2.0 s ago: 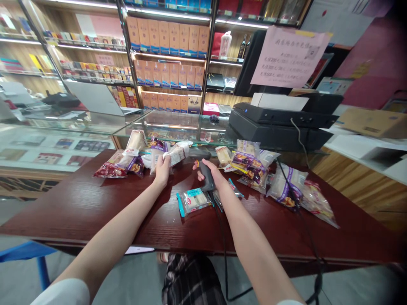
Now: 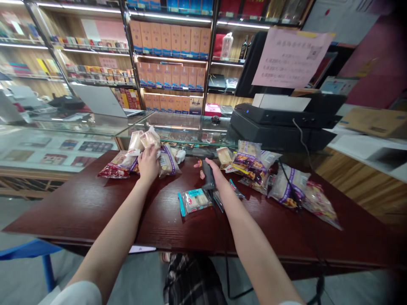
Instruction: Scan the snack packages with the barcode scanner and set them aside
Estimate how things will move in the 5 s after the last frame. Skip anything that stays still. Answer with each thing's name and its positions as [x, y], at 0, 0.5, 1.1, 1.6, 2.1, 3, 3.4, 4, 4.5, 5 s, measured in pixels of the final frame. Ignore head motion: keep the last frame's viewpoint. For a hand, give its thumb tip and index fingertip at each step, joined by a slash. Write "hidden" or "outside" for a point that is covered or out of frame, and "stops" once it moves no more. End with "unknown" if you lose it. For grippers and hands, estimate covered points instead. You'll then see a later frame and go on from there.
black handheld barcode scanner: [207, 169] [207, 168] [213, 165] [218, 163] [217, 163] [207, 171] [205, 172] [209, 169] [209, 169] [227, 176]
teal-edged snack pack: [195, 201] [195, 201] [195, 201] [191, 194] [193, 179] [162, 156] [162, 156] [144, 139] [148, 150] [142, 165]
left hand: [156, 158]/[160, 148] [162, 155]/[154, 145] [182, 169]/[182, 165] [191, 184]/[191, 181] [195, 183]/[193, 173] [151, 150]/[165, 145] [154, 149]/[166, 147] [150, 148]/[143, 141] [156, 154]/[148, 147] [162, 159]/[159, 152]
right hand: [206, 158]/[201, 163] [207, 158]/[201, 163] [214, 155]/[207, 159] [219, 154]/[212, 158] [220, 153]/[212, 157] [204, 161]/[198, 167] [201, 162]/[196, 170] [207, 160]/[200, 165] [207, 160]/[200, 165] [222, 167]/[217, 172]

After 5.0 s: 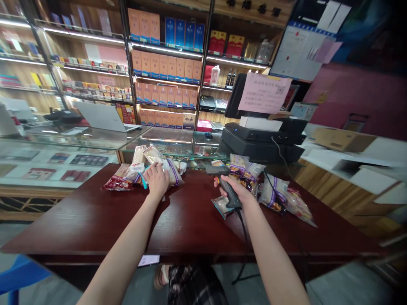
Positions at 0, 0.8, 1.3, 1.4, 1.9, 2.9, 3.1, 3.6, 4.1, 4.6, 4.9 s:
black handheld barcode scanner: [225, 184] [215, 184] [223, 186] [222, 187] [216, 184] [219, 183] [221, 182] [223, 182] [230, 180] [261, 187] [269, 193]
teal-edged snack pack: [149, 176] [155, 190] stops
teal-edged snack pack: [223, 206] [204, 189] [201, 192] [200, 191] [180, 169] [184, 172] [183, 166] [183, 172] [190, 176] stops
left hand: [167, 171]/[163, 164] [195, 194]/[197, 185] [199, 199]/[197, 190] [198, 195]/[195, 190] [176, 171]/[183, 168] [182, 172]/[186, 170] [183, 172]/[179, 166] [188, 184]/[186, 174] [192, 185]/[194, 176] [189, 189]/[191, 185] [188, 188]/[190, 181]
right hand: [221, 177]/[216, 181] [213, 175]/[208, 179] [221, 177]/[216, 181] [220, 178]/[215, 181] [215, 178]/[210, 180] [217, 176]/[212, 178] [219, 175]/[213, 177] [221, 174]/[216, 176] [230, 174]/[225, 174] [259, 180]/[252, 181] [270, 186]/[263, 186]

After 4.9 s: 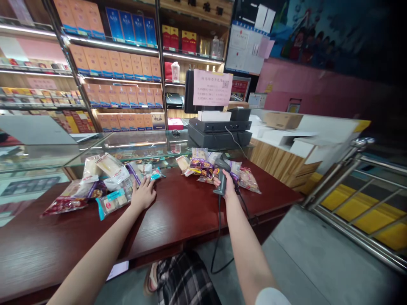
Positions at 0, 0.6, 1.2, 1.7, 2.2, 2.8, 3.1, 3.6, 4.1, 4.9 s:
black handheld barcode scanner: [222, 176] [220, 177] [223, 177] [221, 176] [214, 181] stops
purple and clear snack bag: [198, 158] [198, 158] [195, 162] [189, 165] [182, 167] [183, 169] [182, 166] [153, 167] [149, 172] [152, 175]
small beige cake pack: [182, 164] [182, 164] [182, 164] [182, 164] [182, 164] [182, 164] [182, 164] [182, 164] [182, 164] [171, 170]
left hand: [153, 190]/[155, 181] [194, 173]/[193, 163] [201, 175]/[194, 169] unknown
right hand: [222, 170]/[218, 171] [221, 171]/[215, 172] [224, 170]/[219, 170] [222, 170]/[215, 169] [211, 176]/[206, 175] [210, 177]/[207, 176] [211, 177]/[207, 176] [211, 177]/[207, 175] [212, 176]/[207, 175] [214, 175]/[207, 175]

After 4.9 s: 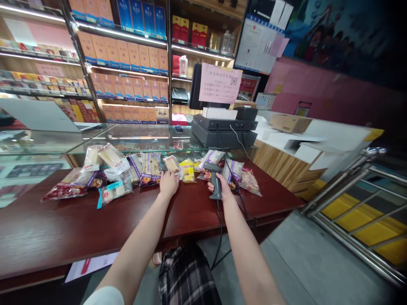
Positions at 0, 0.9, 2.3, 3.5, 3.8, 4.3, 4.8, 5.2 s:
small beige cake pack: [172, 165] [178, 164] [183, 164] [145, 155] [134, 163] [136, 172] stops
left hand: [178, 177]/[175, 173] [175, 173]/[174, 174] [182, 172]/[177, 163] [159, 169]/[154, 158] [154, 168]/[147, 163] [166, 169]/[165, 160] [184, 180]/[187, 175] [183, 182]/[190, 177]

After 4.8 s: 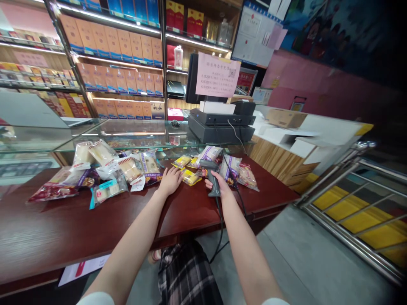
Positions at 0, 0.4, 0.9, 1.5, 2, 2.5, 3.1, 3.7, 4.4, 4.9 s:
small yellow snack packet: [190, 177] [188, 176] [178, 166] [173, 163] [172, 163] [148, 154] [152, 160] [154, 163] [146, 159] [162, 164]
left hand: [181, 177]/[184, 172] [180, 179]/[187, 173] [178, 168]/[178, 168] [177, 170]/[172, 166] [177, 167]/[173, 164] [153, 162]/[147, 152] [159, 167]/[154, 160] [170, 172]/[168, 166] [164, 169]/[161, 163] [175, 175]/[177, 167]

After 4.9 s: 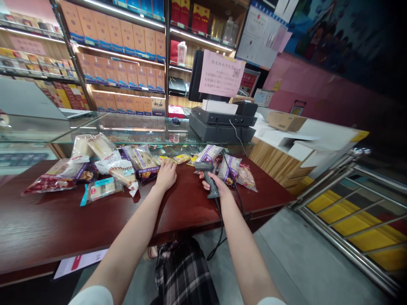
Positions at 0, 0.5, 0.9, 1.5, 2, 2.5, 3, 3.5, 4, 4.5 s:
small yellow snack packet: [182, 158] [183, 158] [184, 157] [184, 157] [178, 160] [182, 158] [183, 158] [182, 156] [173, 153] [171, 153]
left hand: [175, 172]/[177, 165] [182, 172]/[182, 160] [183, 171]/[181, 164] [181, 167]/[181, 162] [171, 160]/[173, 157] [180, 166]/[177, 158] [180, 165]/[179, 156] [179, 163]/[178, 155] [177, 166]/[179, 163] [176, 167]/[176, 158]
right hand: [206, 172]/[201, 174] [206, 173]/[200, 174] [207, 173]/[200, 173] [207, 172]/[200, 173] [207, 172]/[200, 172] [208, 171]/[201, 172] [208, 169]/[202, 170] [211, 167]/[205, 168] [211, 167]/[205, 167] [215, 166]/[209, 166]

